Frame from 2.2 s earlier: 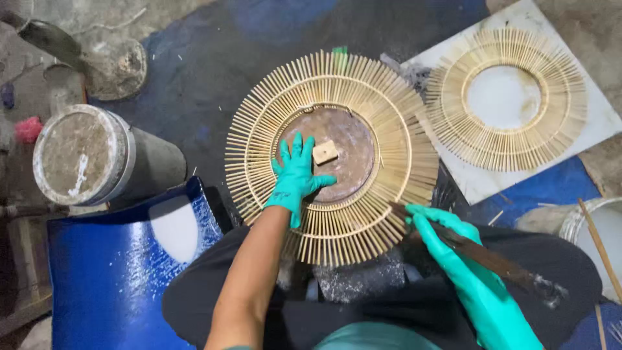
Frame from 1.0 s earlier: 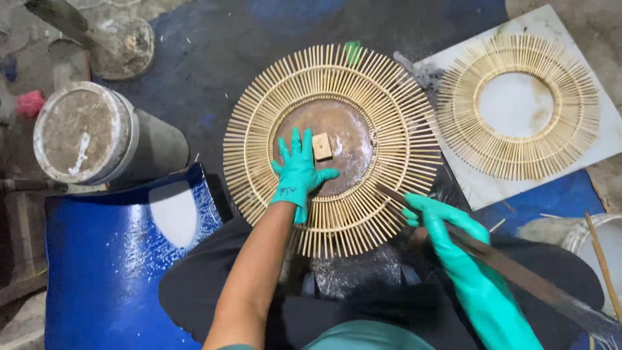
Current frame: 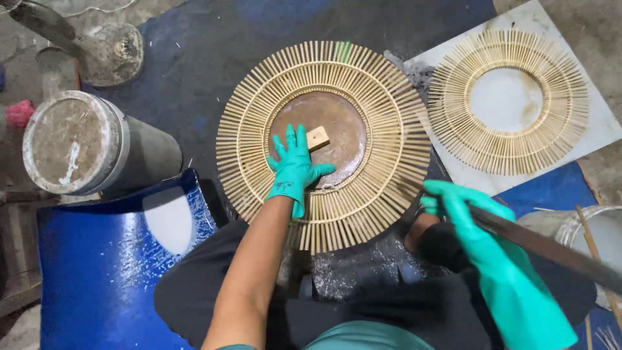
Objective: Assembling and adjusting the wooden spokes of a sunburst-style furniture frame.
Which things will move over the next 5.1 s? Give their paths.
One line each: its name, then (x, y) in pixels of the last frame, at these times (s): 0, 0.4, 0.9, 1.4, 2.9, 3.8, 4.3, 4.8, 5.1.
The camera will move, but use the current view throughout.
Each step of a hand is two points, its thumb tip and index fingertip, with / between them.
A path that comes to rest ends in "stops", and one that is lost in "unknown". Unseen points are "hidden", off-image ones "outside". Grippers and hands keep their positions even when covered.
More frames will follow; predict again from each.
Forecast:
large sunburst spoke frame: (324, 147) (325, 148) (328, 151) (326, 151) (331, 148) (341, 153) (342, 157) (336, 151) (328, 154)
round brown disc with wooden block handle: (318, 140) (318, 144) (321, 145) (321, 144) (326, 143) (334, 147) (333, 151) (323, 143) (317, 139)
long dark metal bar: (520, 236) (483, 242) (479, 259) (478, 208) (438, 247) hidden hidden hidden hidden
left hand: (335, 173)/(298, 126) (331, 178)/(303, 127) (332, 180)/(308, 127) (338, 172)/(298, 128) (334, 181)/(312, 132) (295, 181)/(278, 166) (272, 167)/(270, 160) (281, 129)/(268, 125) (285, 120)/(273, 124)
right hand: (469, 197)/(443, 202) (418, 203)/(407, 196) (416, 217)/(401, 207) (464, 193)/(450, 188) (432, 218)/(422, 219) (512, 200)/(499, 198) unknown

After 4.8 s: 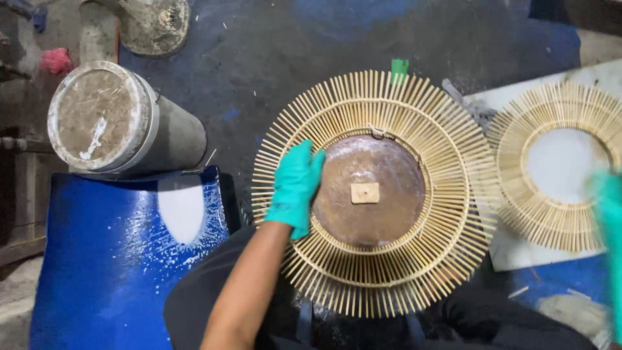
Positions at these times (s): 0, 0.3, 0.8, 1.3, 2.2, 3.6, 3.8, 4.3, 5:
large sunburst spoke frame: (375, 192) (365, 195) (367, 194) (364, 189) (372, 180) (388, 196) (395, 134) (361, 125) (363, 176)
left hand: (321, 154)/(307, 145) (327, 145)/(312, 144) (322, 148)/(314, 148) (318, 155)/(307, 149) (289, 187)/(295, 177) (305, 280)/(326, 268) (242, 228)/(250, 210) (189, 175)/(178, 169) (264, 197)/(265, 191)

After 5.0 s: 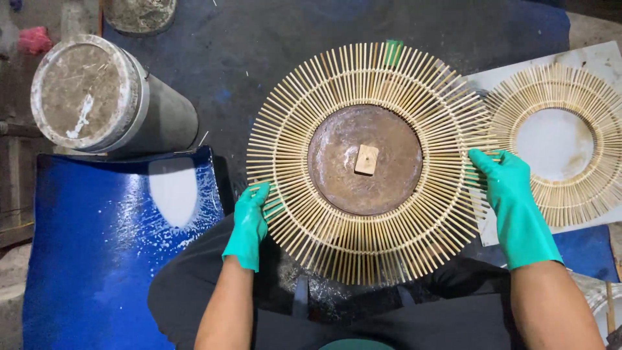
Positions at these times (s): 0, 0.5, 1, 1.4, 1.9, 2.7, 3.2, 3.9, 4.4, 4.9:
large sunburst spoke frame: (367, 162) (369, 154) (377, 153) (379, 173) (372, 168) (364, 150) (380, 148) stops
round brown disc with wooden block handle: (365, 160) (365, 160) (375, 155) (376, 170) (370, 164) (358, 152) (370, 153) stops
left hand: (266, 186)/(266, 181) (322, 194)/(295, 151) (358, 218)/(344, 151) (342, 215)/(325, 154) (335, 202)/(321, 153) (277, 189)/(254, 185) (268, 184)/(270, 178) (269, 182)/(274, 177) (270, 184)/(277, 184) (272, 187)/(280, 186)
right hand: (475, 152)/(477, 153) (462, 157)/(491, 140) (414, 196)/(432, 151) (413, 177)/(427, 138) (415, 183)/(432, 155) (373, 168)/(392, 143) (364, 167)/(389, 155) (367, 167)/(389, 156) (368, 167)/(389, 151) (367, 167)/(390, 149)

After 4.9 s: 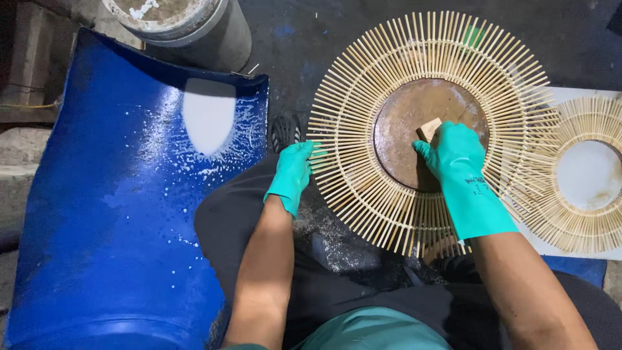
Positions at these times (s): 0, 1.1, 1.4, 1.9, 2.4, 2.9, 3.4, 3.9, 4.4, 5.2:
large sunburst spoke frame: (433, 135) (435, 132) (427, 139) (400, 132) (473, 135) (436, 155) (441, 151) (445, 144) (446, 161) (474, 162)
round brown disc with wooden block handle: (431, 134) (432, 132) (425, 134) (438, 119) (451, 141) (436, 149) (437, 146) (444, 137) (441, 149) (472, 151)
thin flat bamboo stick: outside outside outside outside outside outside outside outside outside (616, 283)
left hand: (309, 142)/(317, 144) (313, 144)/(318, 153) (309, 141)/(319, 141) (312, 135)/(331, 135) (291, 109)/(308, 107) (330, 118)/(338, 120) (372, 130)/(350, 102) (434, 188)/(435, 137) (427, 194)/(437, 156) (477, 193)/(477, 190)
right hand: (416, 148)/(444, 138) (416, 147)/(443, 137) (414, 143)/(438, 140) (449, 117)/(459, 116) (561, 145)/(541, 141) (545, 186)/(531, 185) outside outside outside outside

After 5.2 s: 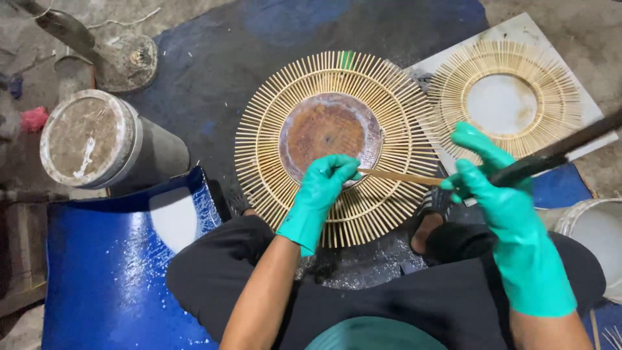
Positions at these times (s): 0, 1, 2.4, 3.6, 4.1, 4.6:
long dark metal bar: (535, 163) (458, 147) (485, 220) (488, 158) (476, 158) (436, 248)
thin flat bamboo stick: (428, 181) (451, 165) (385, 186) (458, 174) (447, 175) (422, 213)
left hand: (352, 168)/(354, 165) (351, 186)/(325, 141) (352, 184)/(328, 140) (343, 179)/(319, 142) stops
right hand: (458, 165)/(459, 137) (450, 166)/(457, 168) (406, 191)/(403, 183) (458, 172)/(463, 180) (447, 175)/(452, 183) (437, 218)/(415, 220)

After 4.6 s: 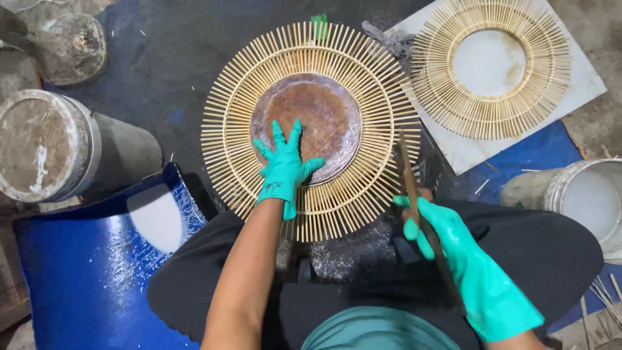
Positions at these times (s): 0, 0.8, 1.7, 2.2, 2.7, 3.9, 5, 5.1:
long dark metal bar: (431, 233) (436, 227) (446, 136) (505, 136) (493, 182) (466, 131) (425, 239) (409, 221)
thin flat bamboo stick: (414, 199) (428, 198) (435, 144) (420, 155) (401, 170) (440, 148) (402, 199) (397, 194)
right hand: (430, 202)/(407, 204) (431, 195)/(408, 195) (428, 143)/(443, 144) (459, 138)/(465, 136) (408, 164)/(405, 158) (435, 144)/(444, 151) (412, 198)/(388, 197) (415, 198)/(397, 193)

